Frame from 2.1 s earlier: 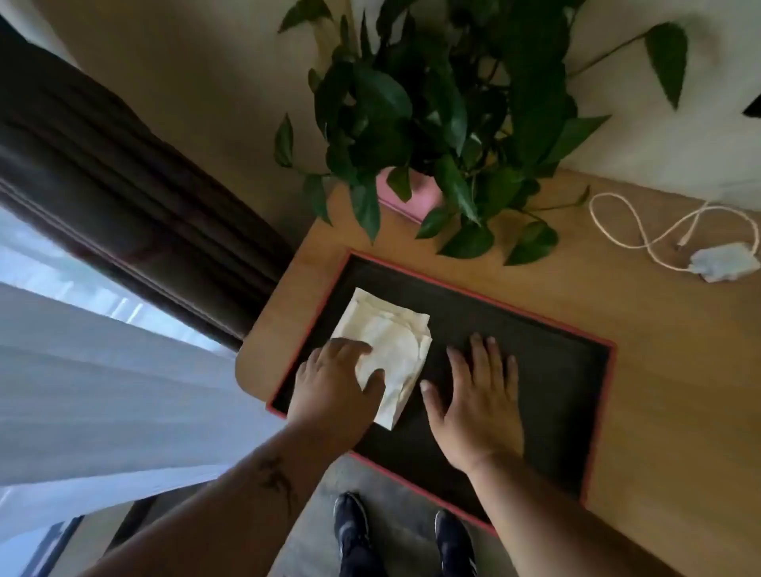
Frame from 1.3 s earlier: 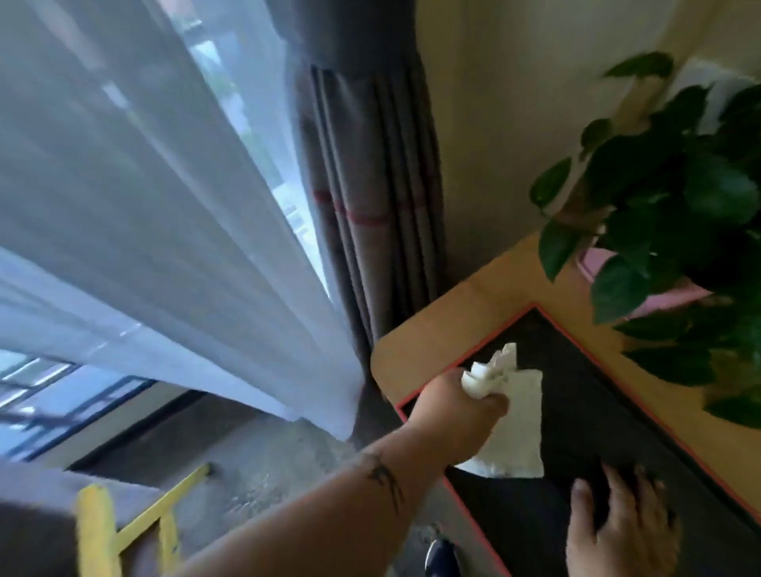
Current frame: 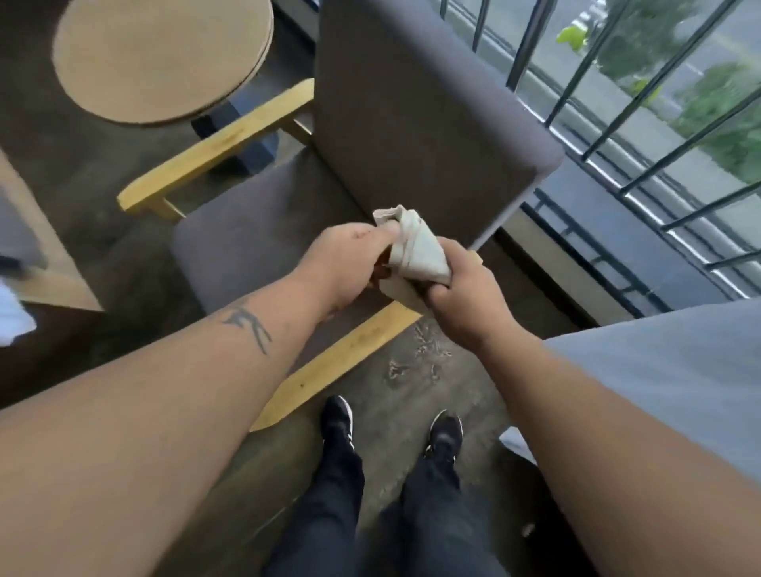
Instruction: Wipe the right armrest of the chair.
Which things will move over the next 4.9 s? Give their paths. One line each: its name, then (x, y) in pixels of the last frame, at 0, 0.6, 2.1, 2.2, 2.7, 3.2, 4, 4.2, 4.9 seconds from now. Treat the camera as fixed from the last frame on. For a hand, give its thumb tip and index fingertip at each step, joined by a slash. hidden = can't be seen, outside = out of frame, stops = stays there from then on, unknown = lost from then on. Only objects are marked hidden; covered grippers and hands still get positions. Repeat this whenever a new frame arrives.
white cloth: (411, 250) (419, 280) (375, 321) (351, 335) (313, 372) (314, 377) (291, 387) (305, 376) (306, 393)
left hand: (395, 224)/(401, 253) (313, 334)/(298, 362) (311, 338)/(303, 358) (311, 339)/(305, 357) (289, 313)/(304, 331) (353, 361)/(344, 334) (294, 450)/(314, 393) (288, 382)/(306, 372) (281, 386)/(316, 393)
right hand: (432, 285)/(419, 239) (434, 295)/(434, 263) (361, 339)/(372, 307) (335, 357)/(347, 324) (327, 332)/(336, 316) (356, 305)/(356, 299) stops

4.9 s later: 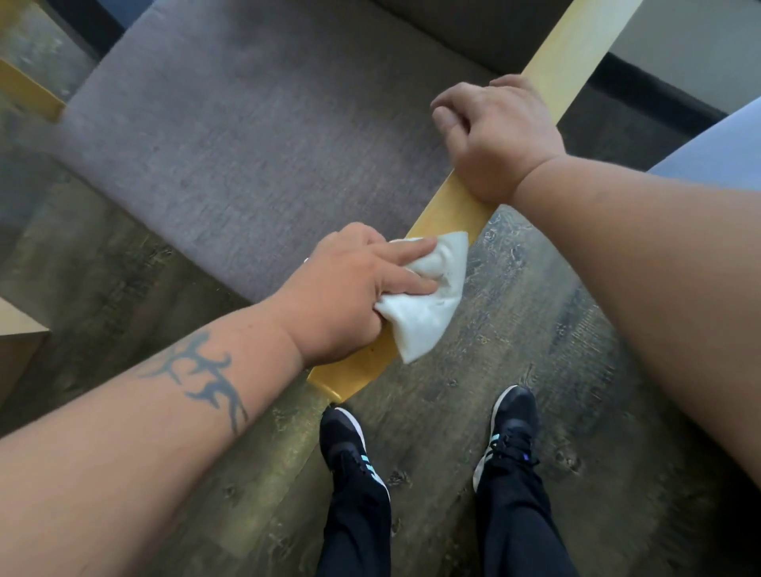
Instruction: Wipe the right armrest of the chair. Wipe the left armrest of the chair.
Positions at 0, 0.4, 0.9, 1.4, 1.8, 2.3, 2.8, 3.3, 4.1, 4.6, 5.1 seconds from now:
white cloth: (422, 294) (375, 348) (348, 391) (356, 379) (309, 413) (254, 142) outside outside outside outside outside
left hand: (369, 297)/(436, 290) (332, 350)/(389, 347) (301, 411)/(358, 390) (326, 391)/(365, 369) (272, 440)/(308, 423) (220, 153)/(251, 134) outside outside outside outside outside
right hand: (444, 98)/(440, 102) (441, 99)/(435, 102) (331, 237)/(372, 268) (345, 229)/(375, 263) (346, 230)/(376, 264) (352, 249)/(377, 262) (296, 164)/(311, 177) outside (161, 36)/(204, 13) (148, 33)/(194, 19) (127, 90)/(170, 69)

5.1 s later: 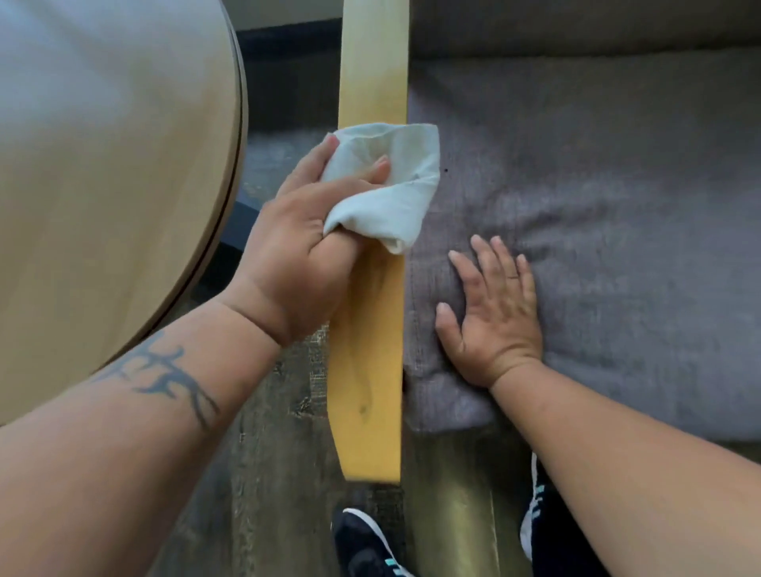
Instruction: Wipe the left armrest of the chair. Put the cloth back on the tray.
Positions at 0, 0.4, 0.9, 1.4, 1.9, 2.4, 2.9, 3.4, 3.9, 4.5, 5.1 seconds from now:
white cloth: (383, 186) (365, 259) (387, 152) (379, 253) (375, 343) (370, 373) (377, 434) (390, 483) (492, 520) hidden hidden
left hand: (364, 215)/(397, 160) (342, 278)/(385, 254) (379, 176)/(412, 136) (365, 280)/(398, 241) (356, 370)/(394, 334) (353, 402)/(386, 365) (353, 462)/(389, 430) (358, 533)/(393, 467) outside/(508, 564) unknown
right hand: (444, 306)/(460, 253) (442, 306)/(459, 251) (444, 305)/(461, 251) (443, 306)/(459, 252) (441, 305)/(459, 252) (426, 351)/(445, 293) (425, 349)/(447, 289) (425, 369)/(444, 302) (465, 367)/(454, 336) unknown

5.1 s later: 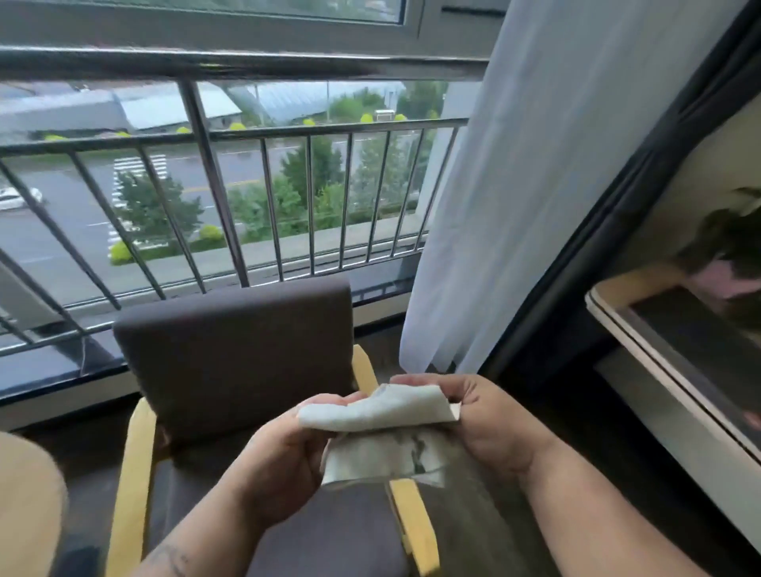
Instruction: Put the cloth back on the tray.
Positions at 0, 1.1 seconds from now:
white cloth: (380, 433) (696, 323)
left hand: (344, 424)/(351, 421) (610, 343)/(606, 332)
right hand: (415, 421)/(393, 399) (711, 327)/(705, 330)

